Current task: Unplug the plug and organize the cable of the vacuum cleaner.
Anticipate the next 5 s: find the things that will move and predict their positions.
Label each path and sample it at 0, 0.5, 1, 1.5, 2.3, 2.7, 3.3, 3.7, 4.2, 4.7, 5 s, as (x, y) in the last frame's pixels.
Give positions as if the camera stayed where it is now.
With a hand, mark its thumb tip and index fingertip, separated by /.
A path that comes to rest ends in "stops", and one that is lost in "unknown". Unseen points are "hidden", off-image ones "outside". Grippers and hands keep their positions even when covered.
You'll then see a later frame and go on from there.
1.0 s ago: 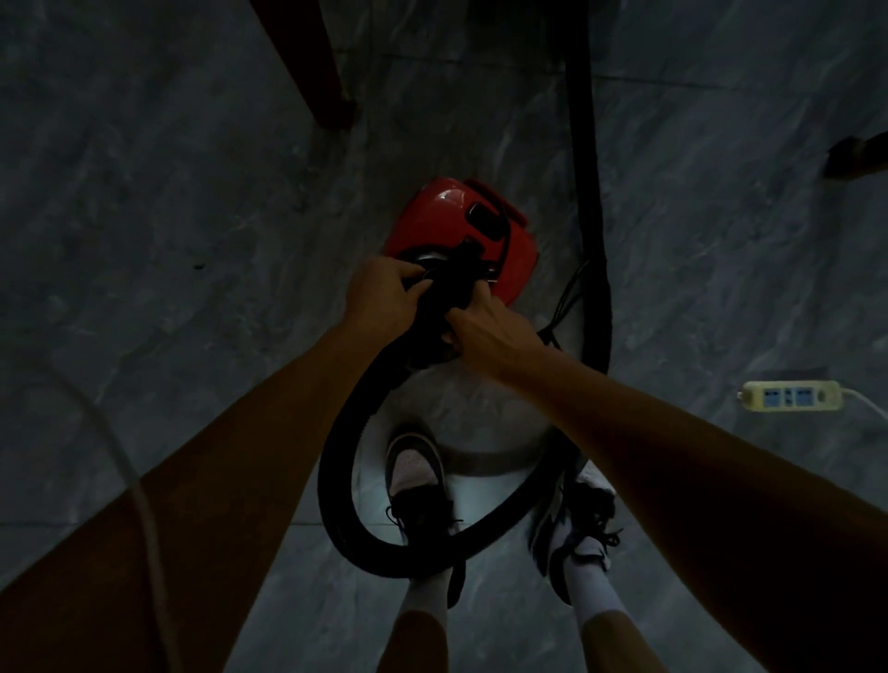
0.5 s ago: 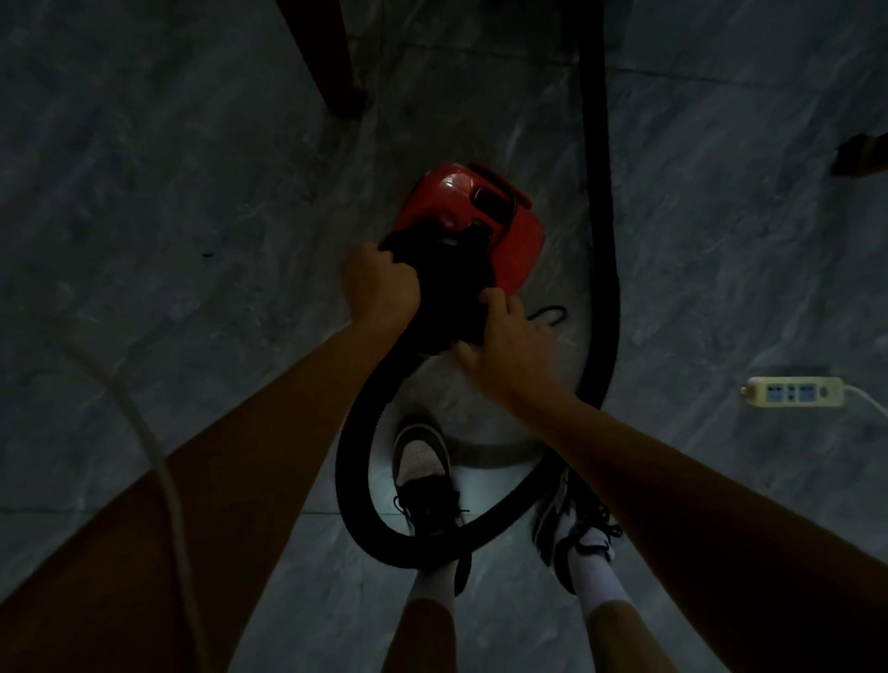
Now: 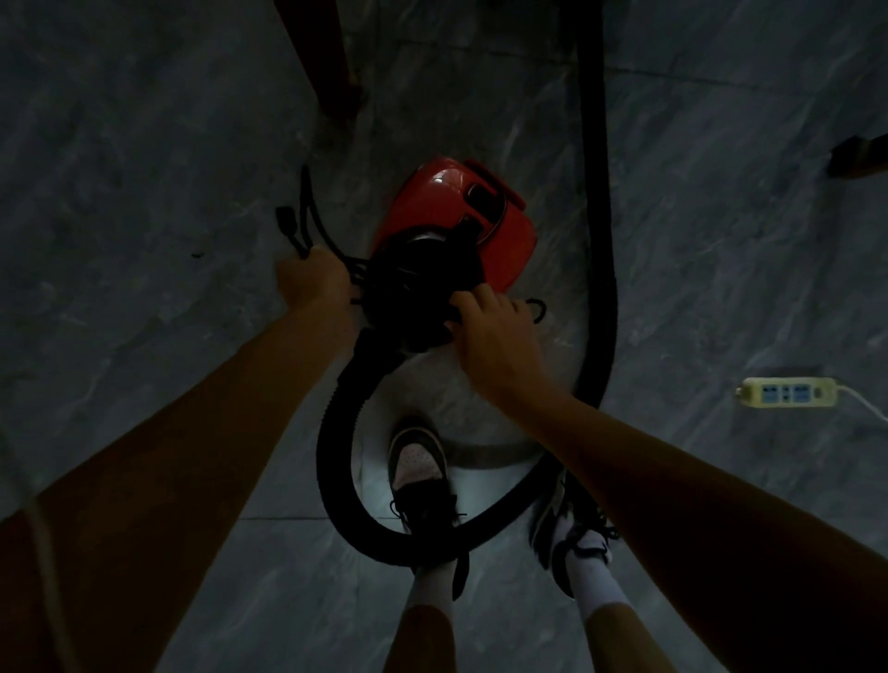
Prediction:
red and black vacuum cleaner body: (450, 250) (442, 244) (450, 237) (450, 242) (432, 344) hidden hidden hidden hidden outside outside
black power cable with plug: (340, 261) (369, 222) (430, 246) (442, 254) (416, 371) hidden hidden hidden hidden outside outside
black vacuum hose and wand with floor nozzle: (602, 291) (602, 291) (602, 291) (602, 291) (665, 247) outside hidden hidden hidden outside outside
left hand: (315, 251)/(314, 255) (333, 233)/(320, 231) (462, 271)/(419, 237) (450, 250)/(421, 235) (382, 369)/(326, 309) unknown
right hand: (452, 326)/(458, 306) (438, 281)/(459, 271) (562, 275)/(560, 280) (559, 197)/(620, 160) (649, 223)/(659, 215) outside unknown

